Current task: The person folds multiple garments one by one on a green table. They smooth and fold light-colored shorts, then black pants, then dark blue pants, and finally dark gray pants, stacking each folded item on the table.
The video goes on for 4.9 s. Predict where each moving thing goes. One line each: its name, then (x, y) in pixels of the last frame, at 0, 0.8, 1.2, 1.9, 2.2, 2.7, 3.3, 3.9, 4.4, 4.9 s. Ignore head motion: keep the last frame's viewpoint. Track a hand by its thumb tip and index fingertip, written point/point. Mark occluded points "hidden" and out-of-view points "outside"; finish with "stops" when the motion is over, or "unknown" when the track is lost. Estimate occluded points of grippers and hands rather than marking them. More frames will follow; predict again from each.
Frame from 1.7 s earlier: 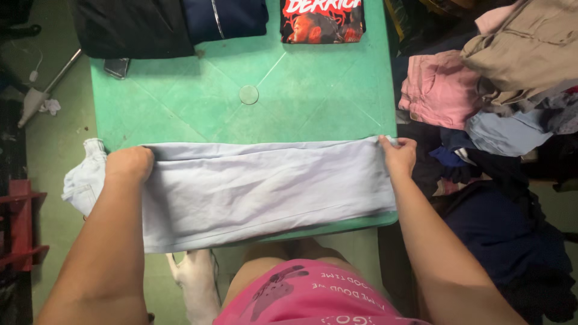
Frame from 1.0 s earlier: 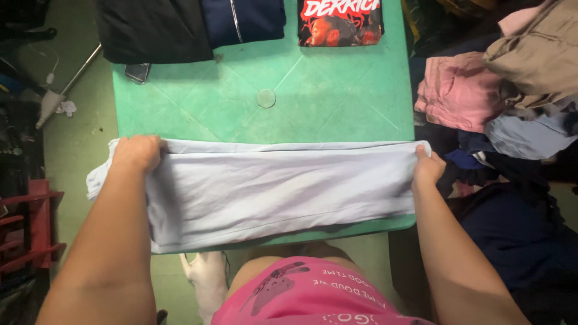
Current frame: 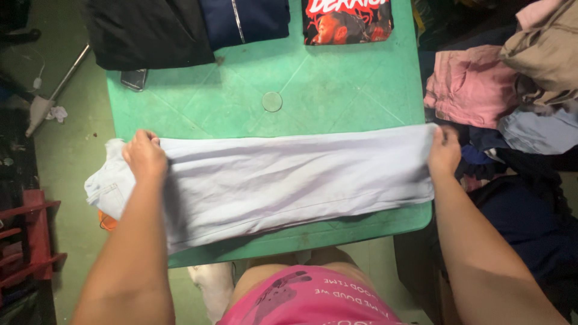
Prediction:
light blue drawstring pants: (266, 183) (261, 183) (262, 192) (266, 195) (266, 191) (273, 193) (263, 192) (279, 191) (271, 201) (270, 199)
left hand: (157, 138)/(154, 139) (220, 216)/(201, 201) (189, 237)/(170, 253) (131, 249)/(141, 241) (134, 246)/(137, 238) (245, 194)/(233, 185) (208, 203)/(175, 191) (147, 178)/(131, 184) (146, 267)/(154, 254) (161, 210)/(178, 216)
right hand: (437, 129)/(443, 128) (426, 167)/(442, 151) (426, 178)/(435, 173) (449, 176)/(449, 176) (449, 175)/(453, 185) (372, 187)/(389, 161) (383, 175)/(390, 146) (207, 220)/(189, 193) (208, 207)/(195, 181) (198, 209)/(187, 181)

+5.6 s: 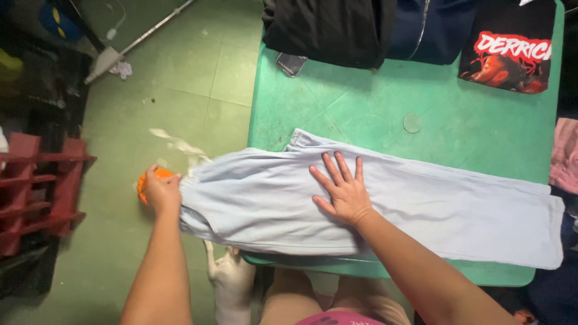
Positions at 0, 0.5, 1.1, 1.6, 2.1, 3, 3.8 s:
light blue drawstring pants: (366, 206) (376, 211) (371, 214) (390, 228) (397, 224) (395, 221) (367, 213)
left hand: (180, 173)/(156, 163) (341, 226)/(340, 194) (410, 235)/(406, 209) (374, 206)/(364, 183) (311, 164)/(310, 162) (436, 204)/(433, 203) (433, 238)/(427, 208)
right hand: (312, 198)/(310, 168) (388, 208)/(392, 182) (509, 241)/(529, 236) (528, 227)/(532, 226) (544, 230)/(538, 229) (505, 254)/(481, 236) (468, 222)/(464, 214)

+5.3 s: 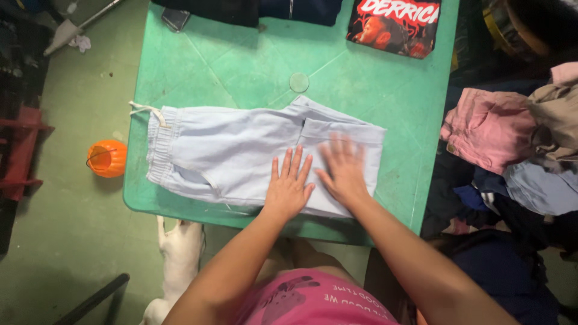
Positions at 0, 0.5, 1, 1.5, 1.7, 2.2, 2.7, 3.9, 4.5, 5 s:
light blue drawstring pants: (266, 158) (246, 156) (246, 162) (249, 168) (282, 165) (296, 165) (298, 165) (308, 163) outside outside
left hand: (313, 186)/(310, 154) (275, 147)/(306, 147) (195, 157)/(168, 143) (194, 158)/(173, 158) (271, 174)/(250, 148) (317, 184)/(309, 164) (280, 141)/(266, 132) (277, 166)/(258, 161) outside outside
right hand: (317, 174)/(323, 145) (322, 164)/(324, 136) (271, 192)/(276, 151) (269, 194)/(275, 151) (272, 188)/(273, 150) (347, 187)/(343, 175) (334, 166)/(333, 152) (333, 166)/(331, 166) outside outside

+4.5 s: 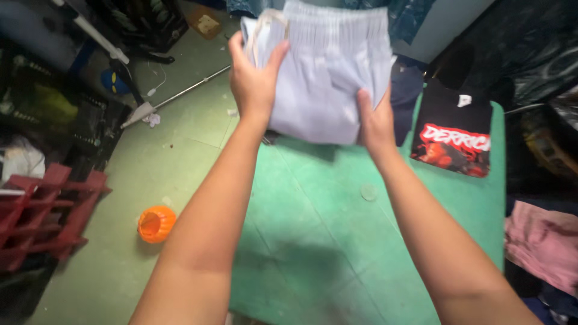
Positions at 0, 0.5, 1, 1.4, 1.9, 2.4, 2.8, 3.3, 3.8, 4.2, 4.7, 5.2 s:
light blue drawstring pants: (323, 77) (307, 74) (288, 88) stops
black pants: hidden hidden hidden outside outside outside outside outside outside outside outside (369, 282)
left hand: (285, 46)/(242, 34) (300, 84)/(284, 43) (284, 116)/(274, 90) (342, 322)/(343, 303) outside outside outside outside outside outside outside (311, 273)/(325, 270)
right hand: (363, 93)/(378, 71) (334, 82)/(359, 77) (358, 126)/(380, 110) outside/(379, 317) outside outside outside outside outside outside outside (462, 321)/(488, 303)

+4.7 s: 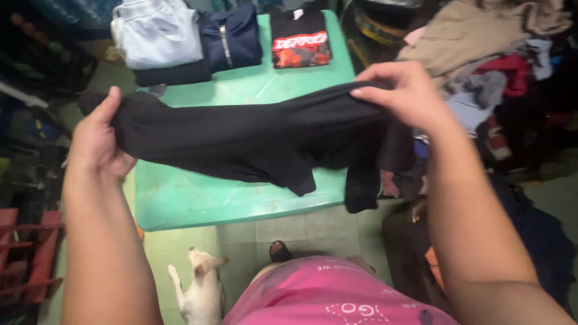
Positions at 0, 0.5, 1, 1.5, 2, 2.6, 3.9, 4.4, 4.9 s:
black pants: (262, 135) (265, 118) (267, 120) (262, 113) (263, 118) (271, 92) (250, 140) (277, 112) (310, 65)
left hand: (112, 88)/(143, 97) (206, 115)/(212, 106) (258, 172)/(255, 161) (258, 114)/(258, 108) (237, 95)/(234, 95) (190, 63)/(203, 71) (228, 99)/(230, 91) (237, 86)/(240, 83) (172, 36)/(197, 34)
right hand: (359, 97)/(358, 89) (308, 91)/(316, 69) (306, 158)/(304, 146) (275, 140)/(277, 125) (336, 108)/(333, 104) (347, 32)/(330, 46) (260, 142)/(257, 147) (349, 74)/(340, 72) outside

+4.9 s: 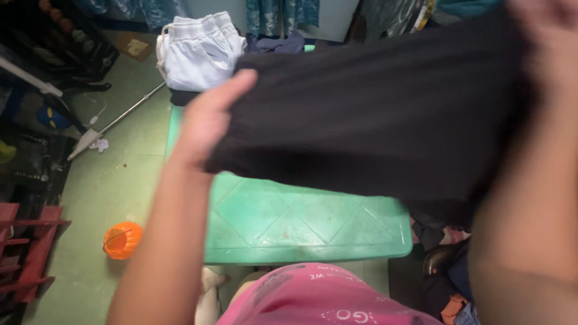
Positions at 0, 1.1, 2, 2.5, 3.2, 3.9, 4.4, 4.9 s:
black pants: (366, 122) (296, 158) (291, 170) (280, 163) (275, 143) (282, 152) (279, 151) (277, 154)
left hand: (244, 79)/(268, 78) (211, 164)/(210, 169) (189, 176)/(171, 179) (176, 166)/(174, 171) (175, 166)/(180, 167) (172, 165)/(182, 165) (183, 158)/(187, 161) (202, 165)/(185, 153)
right hand: (508, 15)/(512, 9) (339, 204)/(347, 185) (435, 206)/(437, 205) (419, 130)/(420, 125) (407, 164)/(412, 164) (389, 170)/(391, 173) (373, 200)/(380, 202) (388, 192)/(389, 193)

